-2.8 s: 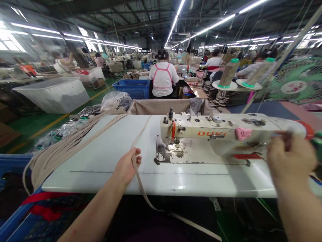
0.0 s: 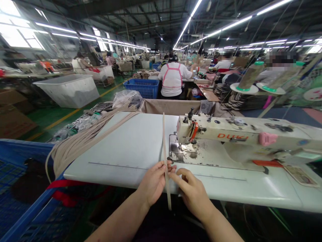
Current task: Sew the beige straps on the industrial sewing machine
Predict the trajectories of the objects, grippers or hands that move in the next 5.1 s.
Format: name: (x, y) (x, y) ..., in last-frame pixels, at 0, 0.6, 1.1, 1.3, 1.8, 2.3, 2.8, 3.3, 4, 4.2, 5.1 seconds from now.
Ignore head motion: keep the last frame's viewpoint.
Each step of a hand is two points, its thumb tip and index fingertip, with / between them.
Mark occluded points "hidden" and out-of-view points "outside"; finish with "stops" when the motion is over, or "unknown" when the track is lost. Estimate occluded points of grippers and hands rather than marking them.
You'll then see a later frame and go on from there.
beige fabric strap: (167, 173) (184, 164) (183, 163) (182, 162) (182, 161) (182, 159) (182, 158) (182, 159) (182, 159) (183, 158) (183, 157)
left hand: (168, 164)/(171, 162) (175, 174)/(176, 156) (180, 163)/(179, 147) (179, 160)/(175, 144) (178, 162)/(178, 147) (179, 160)/(180, 147) (180, 160)/(180, 147) (179, 160)/(179, 147) (174, 159)/(180, 153) (171, 162)/(181, 158) (170, 163)/(183, 159)
right hand: (180, 181)/(171, 177) (188, 175)/(180, 167) (186, 173)/(181, 165) (186, 172)/(180, 164) (186, 168)/(180, 160) (187, 170)/(180, 157) (187, 171)/(179, 158) (188, 172)/(180, 159) (184, 174)/(181, 160) (183, 174)/(181, 161) (184, 174)/(183, 168)

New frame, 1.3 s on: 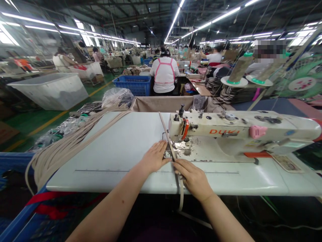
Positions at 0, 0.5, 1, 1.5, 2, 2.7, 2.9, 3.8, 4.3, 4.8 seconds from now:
beige fabric strap: (176, 161) (176, 159) (175, 158) (175, 157) (176, 157) (176, 157) (176, 156) (177, 155) (176, 154) (176, 152)
left hand: (172, 159)/(168, 143) (171, 161)/(172, 146) (173, 159)/(173, 145) (173, 158)/(174, 145) (173, 158)/(173, 145) (167, 158)/(174, 151) (165, 161)/(175, 156) (164, 162)/(177, 157) (163, 162)/(175, 158) (165, 162)/(175, 155)
right hand: (180, 170)/(173, 163) (180, 166)/(174, 158) (181, 168)/(173, 156) (181, 169)/(173, 156) (183, 170)/(174, 157) (178, 173)/(174, 159) (178, 173)/(175, 160) (178, 173)/(177, 166) stops

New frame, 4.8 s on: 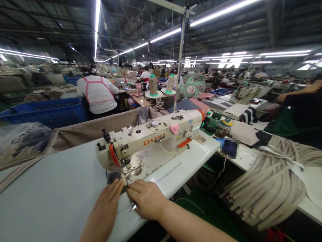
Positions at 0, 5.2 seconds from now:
beige fabric strap: (123, 178) (57, 211)
small metal thread snips: (133, 208) (162, 219)
left hand: (114, 199)/(123, 182) (55, 201)/(67, 187)
right hand: (131, 203)/(127, 196) (148, 231)/outside

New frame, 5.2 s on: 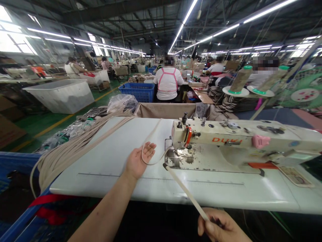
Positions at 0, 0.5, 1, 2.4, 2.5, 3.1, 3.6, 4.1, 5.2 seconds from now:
beige fabric strap: (143, 153) (151, 133) (170, 135) (161, 135) (158, 136) (141, 149) (136, 154) (152, 180) (140, 193)
beige fabric strap: (194, 201) (182, 184) (179, 174) (185, 171) (185, 171) (172, 181) stops
small metal thread snips: (216, 221) (190, 196) (185, 181) (191, 179) (189, 179) (167, 171) (157, 168) (160, 169) (154, 178)
left hand: (143, 147)/(149, 143) (148, 131)/(156, 131) (174, 147)/(174, 145) (166, 136)/(164, 139) (163, 137)/(161, 140) (149, 159)/(149, 159) (143, 169)/(143, 168) (148, 220)/(147, 223) (143, 192)/(144, 175)
right hand: (201, 217)/(198, 230) (187, 195)/(183, 182) (182, 181)/(178, 171) (187, 175)/(185, 169) (185, 174)/(183, 172) (165, 162)/(161, 171) (157, 163)/(155, 172) (148, 171)/(151, 177) (154, 180)/(156, 186)

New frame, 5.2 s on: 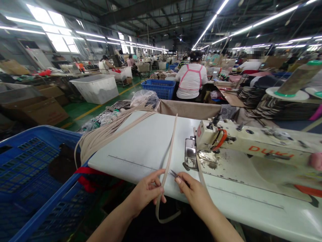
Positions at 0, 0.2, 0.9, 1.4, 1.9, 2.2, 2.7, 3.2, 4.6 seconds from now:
beige fabric strap: (162, 186) (162, 186) (164, 188) (157, 186) (160, 190) (161, 191) (164, 191) (159, 163) (110, 137)
small metal thread snips: (176, 175) (177, 175) (174, 173) (171, 178) (172, 174) (172, 173) (169, 178) (179, 137) hidden
left hand: (166, 186)/(166, 170) (165, 187)/(165, 170) (167, 191)/(168, 173) (161, 181)/(163, 174) (164, 184)/(167, 173) (165, 186)/(168, 173) (172, 193)/(167, 176) (141, 193)/(144, 189) (86, 155)/(85, 155)
right hand: (177, 177)/(177, 183) (176, 176)/(177, 183) (176, 172)/(175, 178) (172, 177)/(175, 186) (173, 175)/(175, 183) (174, 173)/(174, 181) (161, 178)/(167, 184) (172, 137)/(173, 142) unknown

